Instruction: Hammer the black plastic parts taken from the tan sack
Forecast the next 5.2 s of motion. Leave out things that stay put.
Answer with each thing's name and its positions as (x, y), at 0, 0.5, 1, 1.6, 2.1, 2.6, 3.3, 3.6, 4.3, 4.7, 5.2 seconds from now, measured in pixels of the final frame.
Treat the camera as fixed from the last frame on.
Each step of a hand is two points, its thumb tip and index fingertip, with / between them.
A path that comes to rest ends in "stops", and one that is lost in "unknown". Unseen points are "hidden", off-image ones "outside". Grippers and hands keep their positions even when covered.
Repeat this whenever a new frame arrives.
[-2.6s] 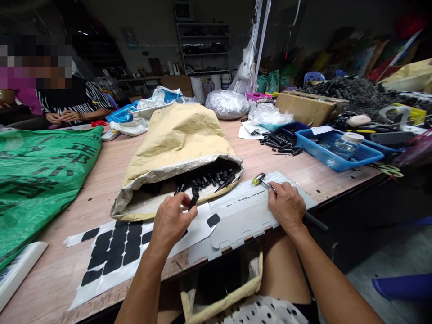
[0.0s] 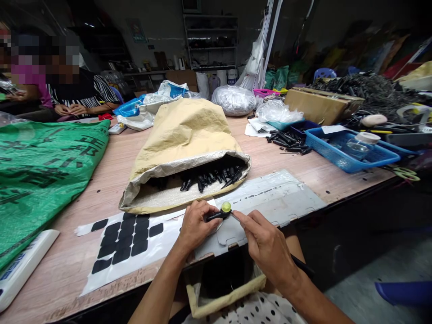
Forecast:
small mallet with yellow-green tip: (236, 217) (280, 182) stops
right hand: (250, 224)/(235, 209) (284, 185)/(280, 179) stops

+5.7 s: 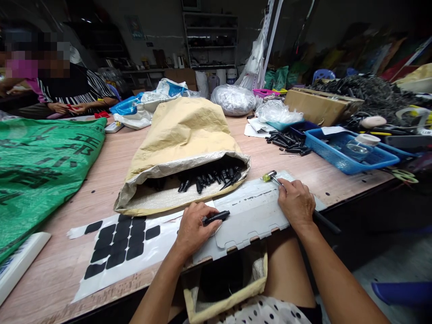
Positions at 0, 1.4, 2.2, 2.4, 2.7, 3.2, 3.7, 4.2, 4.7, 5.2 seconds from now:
small mallet with yellow-green tip: (278, 183) (278, 183) (279, 183) (279, 182) (278, 182) (278, 182) (279, 183) (279, 183) (235, 214) (237, 214)
black plastic part: (216, 217) (216, 217) (237, 266) hidden hidden hidden hidden hidden hidden hidden
black plastic part: hidden hidden hidden hidden hidden (180, 185) (214, 214) stops
left hand: (220, 220)/(220, 215) (220, 220)/(220, 214) (237, 271)/(237, 263) (238, 279)/(236, 270) (203, 206)/(204, 202) (183, 187)/(181, 188) (215, 218)/(216, 214) (219, 220)/(220, 215) stops
right hand: (282, 187)/(280, 180) (282, 187)/(280, 180) (282, 187)/(280, 180) (282, 187)/(280, 181) (283, 187)/(280, 181) (282, 187)/(280, 180) (282, 187)/(280, 180) (283, 186)/(280, 180) (244, 222)/(231, 208) (249, 224)/(234, 208)

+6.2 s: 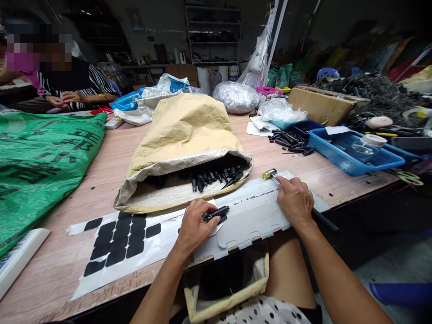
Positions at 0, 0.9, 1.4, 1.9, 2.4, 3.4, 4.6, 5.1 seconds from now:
small mallet with yellow-green tip: (278, 181) (278, 181) (280, 181) (279, 181) (270, 193) (238, 218) (256, 205) (253, 210)
black plastic part: (194, 184) (194, 184) (194, 182) (220, 216) stops
left hand: (217, 216)/(219, 212) (229, 262)/(232, 253) (194, 182)/(190, 185) (220, 219)/(220, 215) (221, 218)/(220, 214) (216, 220)/(219, 214) (218, 219)/(218, 213) (219, 213)/(219, 214)
right hand: (282, 186)/(278, 177) (282, 185)/(278, 177) (282, 185)/(278, 177) (282, 185)/(278, 177) (272, 198)/(265, 185) (245, 225)/(233, 211) (264, 213)/(251, 198) (262, 217)/(249, 203)

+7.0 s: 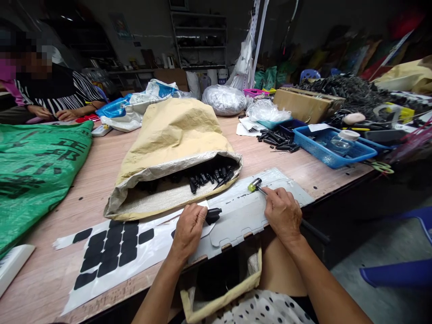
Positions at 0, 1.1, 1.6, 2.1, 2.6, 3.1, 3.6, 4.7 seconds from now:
small mallet with yellow-green tip: (264, 193) (263, 193) (263, 193) (264, 193) (264, 193) (267, 190) (231, 216) (263, 186)
black plastic part: hidden (191, 184) (190, 197) (204, 209) (208, 213) (208, 218) (210, 217) (212, 214)
left hand: (206, 208)/(206, 221) (193, 190)/(190, 186) (191, 201)/(188, 196) (201, 215)/(203, 210) (212, 216)/(213, 207) (211, 221)/(212, 217) (214, 220)/(214, 215) (212, 213)/(214, 217)
right hand: (269, 198)/(263, 188) (269, 197)/(263, 188) (269, 197)/(263, 188) (269, 197)/(264, 188) (269, 197)/(263, 188) (272, 196)/(265, 186) (242, 220)/(228, 208) (269, 191)/(262, 182)

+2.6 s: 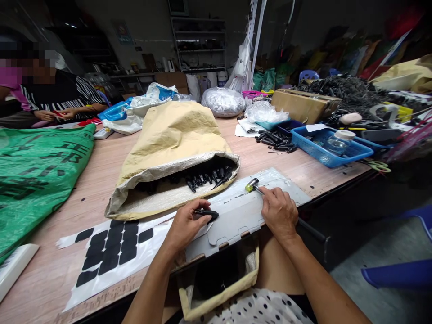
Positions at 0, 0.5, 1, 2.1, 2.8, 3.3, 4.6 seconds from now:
small mallet with yellow-green tip: (261, 193) (264, 189) (228, 215) (260, 186) (265, 184) (265, 184) (259, 188)
black plastic part: (206, 212) (206, 218) (209, 217) (210, 214) (225, 255) hidden hidden
left hand: (210, 215)/(211, 207) (209, 220)/(210, 216) (212, 219)/(212, 215) (210, 212)/(212, 217) (217, 257)/(223, 249) (192, 191)/(191, 194) (210, 220)/(209, 217)
right hand: (266, 197)/(261, 188) (269, 195)/(262, 185) (238, 219)/(225, 208) (266, 191)/(260, 182) (270, 188)/(265, 180) (269, 187)/(265, 180) (261, 193)/(255, 183)

